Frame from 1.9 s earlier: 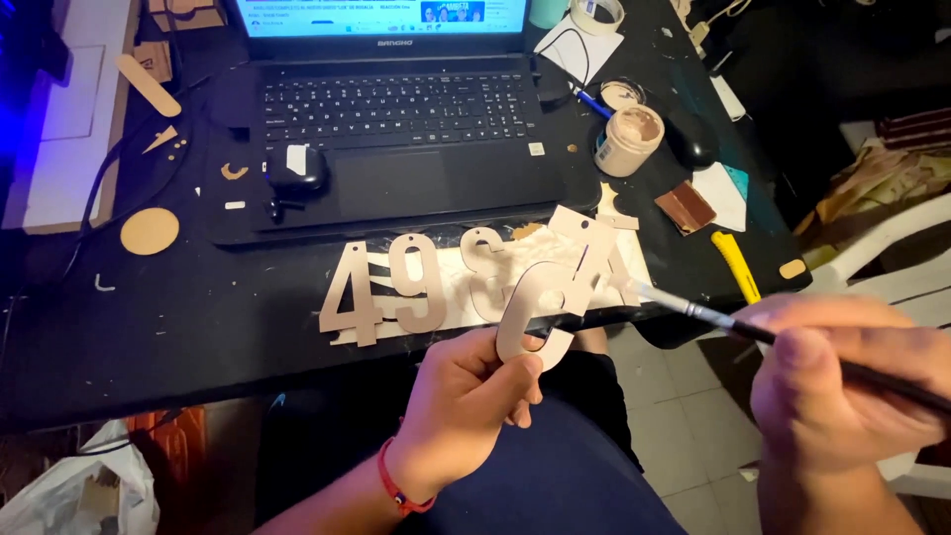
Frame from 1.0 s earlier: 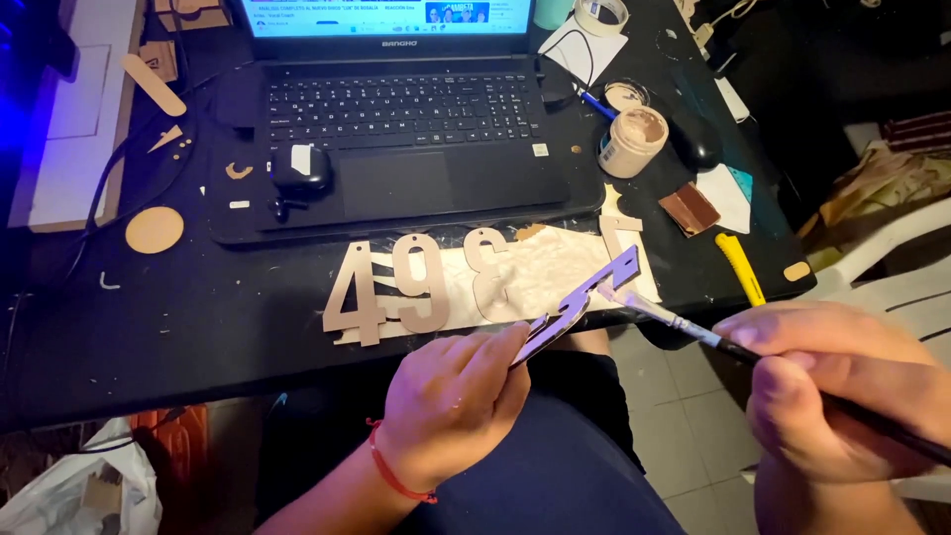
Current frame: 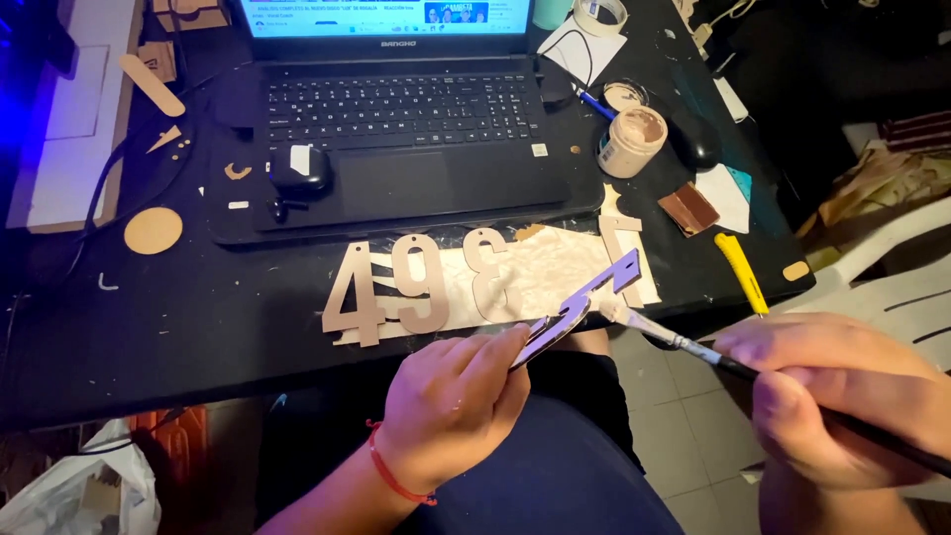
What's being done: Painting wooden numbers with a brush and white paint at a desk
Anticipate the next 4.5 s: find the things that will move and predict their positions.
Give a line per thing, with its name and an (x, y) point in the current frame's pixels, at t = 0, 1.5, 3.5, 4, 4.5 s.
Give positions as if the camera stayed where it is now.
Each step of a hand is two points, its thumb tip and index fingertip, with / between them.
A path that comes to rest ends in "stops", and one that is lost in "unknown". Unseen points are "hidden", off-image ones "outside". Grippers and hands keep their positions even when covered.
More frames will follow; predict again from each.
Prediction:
wooden number 5: (574, 311) (562, 296) (558, 311) (554, 314) (520, 336)
black-handled paintbrush: (776, 386) (735, 408) (751, 399) (739, 376) (804, 362)
left hand: (514, 357)/(526, 336) (535, 367)/(550, 372) (522, 358)/(515, 390) (514, 360)/(488, 392) (498, 315)/(494, 328)
right hand: (763, 380)/(787, 388) (691, 392)/(725, 389) (754, 405)/(776, 403) (766, 376)/(745, 387) (865, 359)/(800, 352)

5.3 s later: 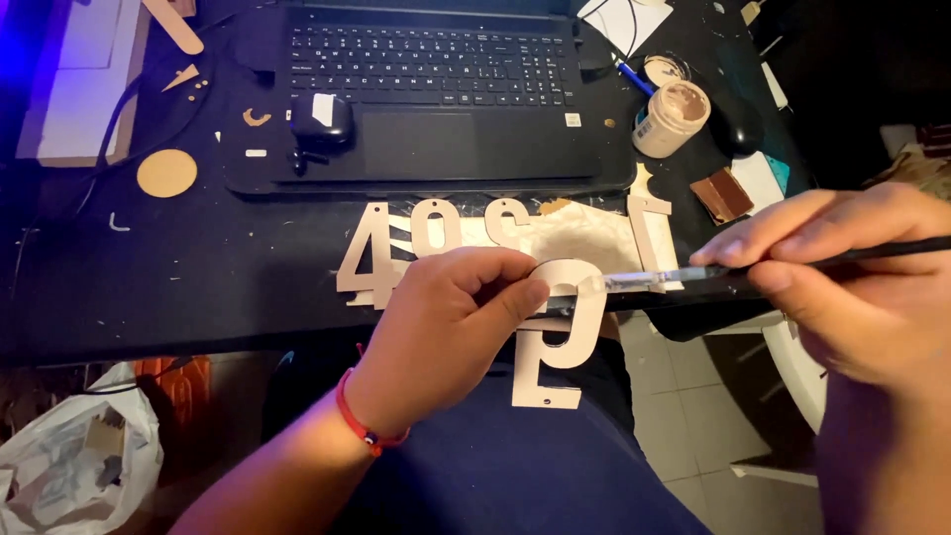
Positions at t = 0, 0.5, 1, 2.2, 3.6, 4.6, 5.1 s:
wooden number 5: (559, 333) (565, 337) (563, 342) (551, 342) (562, 359) (560, 346) (557, 347)
black-handled paintbrush: (773, 263) (765, 233) (786, 249) (777, 355) (790, 274) (762, 348) (760, 321)
left hand: (541, 282)/(516, 319) (550, 291)/(531, 323) (551, 287)/(519, 328) (535, 281)/(487, 322) (548, 309)/(517, 346) (552, 290)/(529, 327) (546, 293)/(529, 328)
right hand: (763, 273)/(792, 253) (755, 241)/(774, 221) (735, 279)/(755, 255) (757, 391)/(764, 342) (779, 290)/(755, 248) (789, 372)/(759, 353) (775, 332)/(740, 334)

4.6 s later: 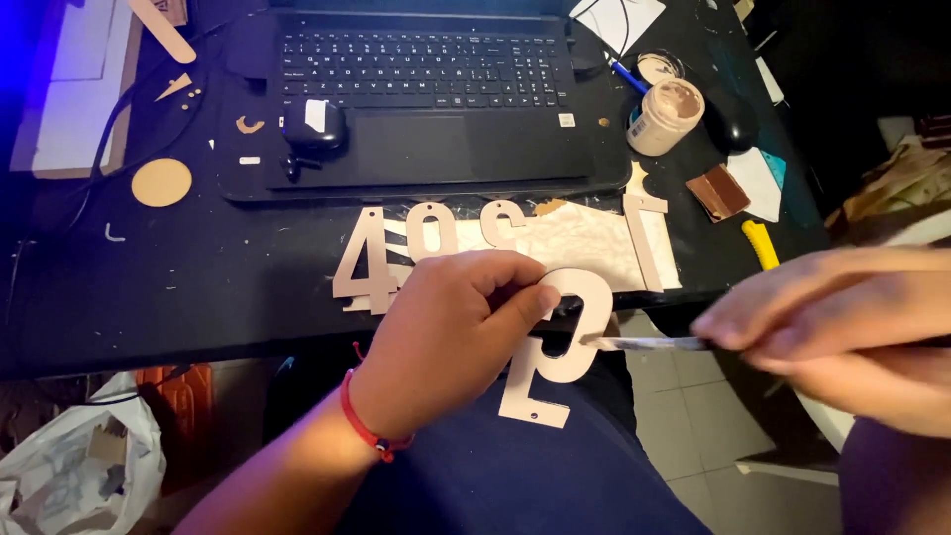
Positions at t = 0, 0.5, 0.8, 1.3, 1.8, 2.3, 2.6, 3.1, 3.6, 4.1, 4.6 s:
wooden number 5: (554, 348) (551, 348) (546, 348) (548, 342) (547, 341) (568, 335) (579, 347) (605, 281) (552, 293) (533, 277) (520, 267)
black-handled paintbrush: (758, 346) (755, 319) (776, 319) (736, 374) (745, 307) (803, 301) (648, 297) (716, 295) (636, 334) (701, 343) (829, 369)
left hand: (545, 292)/(523, 329) (539, 295)/(523, 330) (537, 291)/(511, 331) (537, 284)/(509, 325) (537, 288)/(512, 327) (528, 312)/(575, 290) (572, 314)/(551, 326) (376, 185)/(353, 196) (531, 375)/(587, 259) (537, 349)/(571, 253) (511, 323)/(571, 229)
right hand: (785, 370)/(755, 352) (770, 330)/(735, 333) (833, 338)/(828, 319) (797, 413)/(727, 395) (738, 326)/(703, 321) (791, 304)/(764, 270) (623, 343)/(648, 338) (683, 289)/(684, 289) (619, 316)/(621, 328) (735, 292)/(702, 297) (916, 406)/(916, 389)

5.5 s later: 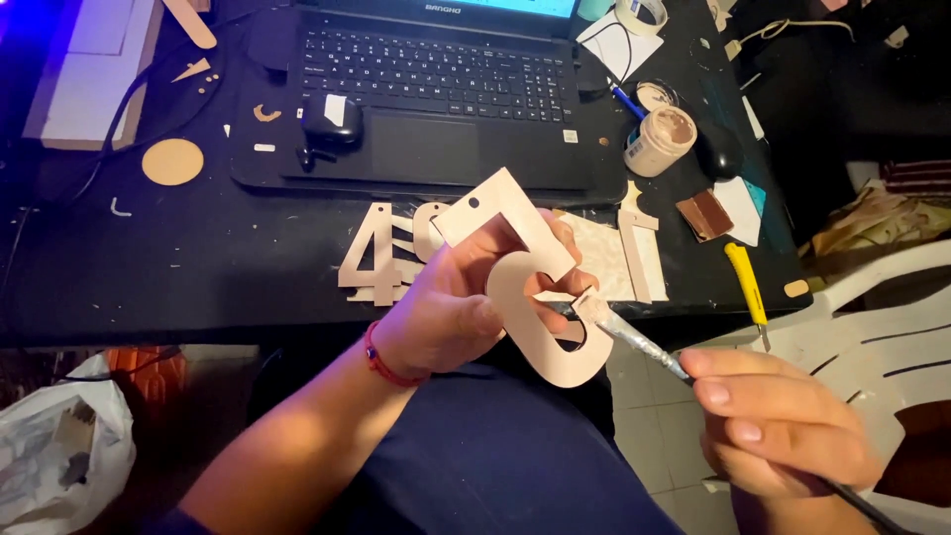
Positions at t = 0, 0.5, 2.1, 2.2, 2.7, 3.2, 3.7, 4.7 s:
wooden number 5: (523, 276) (522, 282) (523, 290) (523, 291) (517, 299) (519, 299) (520, 302) (512, 298)
black-handled paintbrush: (736, 413) (714, 430) (833, 456) (826, 455) (796, 390) (767, 416) (752, 436) (758, 424)
left hand: (496, 307)/(563, 237) (497, 325)/(558, 240) (501, 350)/(557, 246) (509, 363)/(563, 263) (509, 382)/(558, 266) (511, 382)/(553, 265) (515, 383)/(552, 265) (487, 363)/(549, 254)
right hand: (711, 422)/(742, 433) (735, 496)/(718, 465) (904, 496)/(896, 473) (896, 472)/(865, 455) (851, 407)/(861, 421) (809, 463)/(796, 441) (778, 470)/(798, 469) (791, 456)/(813, 455)

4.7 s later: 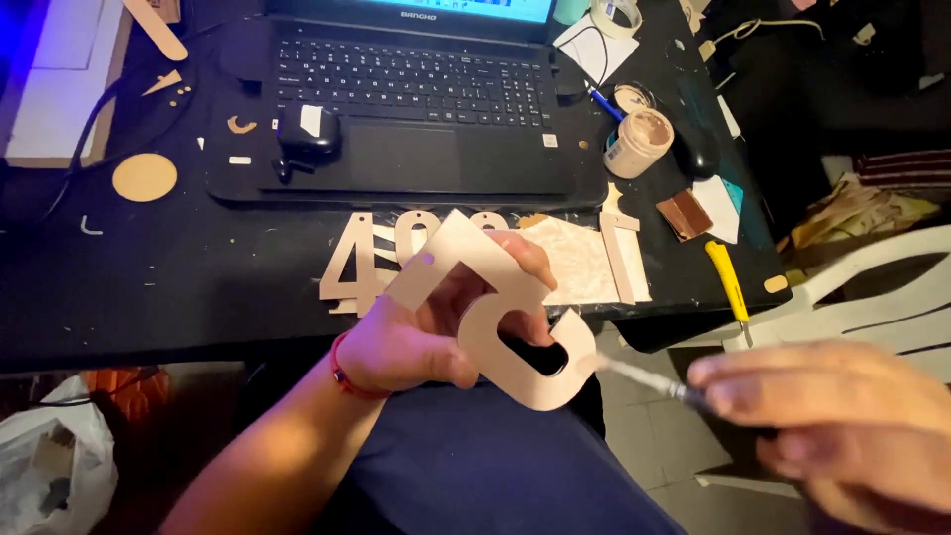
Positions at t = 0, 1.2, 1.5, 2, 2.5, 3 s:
wooden number 5: (495, 306) (519, 338) (519, 339) (529, 344) stops
black-handled paintbrush: (743, 421) (773, 415) (769, 390) (756, 420) (771, 408) (745, 407)
left hand: (472, 373)/(531, 260) (467, 381)/(553, 337) (473, 387)/(558, 330) (485, 393)/(572, 320) (484, 390)/(571, 316) (488, 389)/(566, 314)
right hand: (775, 451)/(797, 450) (856, 470)/(856, 462) (836, 442)/(776, 404) (843, 449)/(803, 440) (885, 452)/(836, 446) (816, 417)/(797, 415)

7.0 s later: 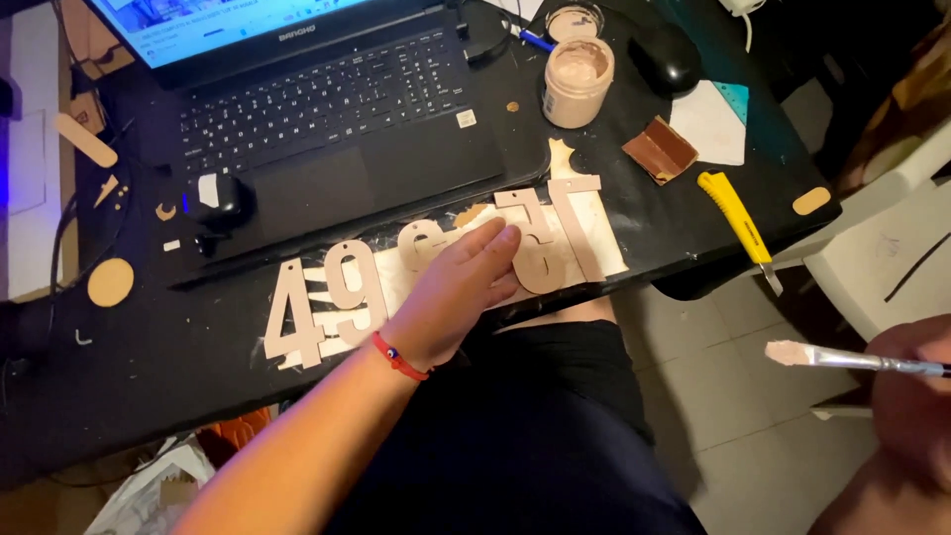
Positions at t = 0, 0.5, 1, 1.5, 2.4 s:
black-handled paintbrush: (914, 367) (843, 355) (712, 318) (613, 305) (707, 252)
wooden number 3: (423, 253) (423, 253) (423, 253) (460, 282) (537, 312)
left hand: (517, 232)/(500, 264) (284, 284)/(307, 311) (460, 340)/(406, 322) (469, 344)/(434, 321) (444, 368)/(465, 365)
right hand: outside (842, 358)/(813, 347) (709, 351)/(711, 346) (573, 324)/(585, 305) (630, 295)/(700, 301)

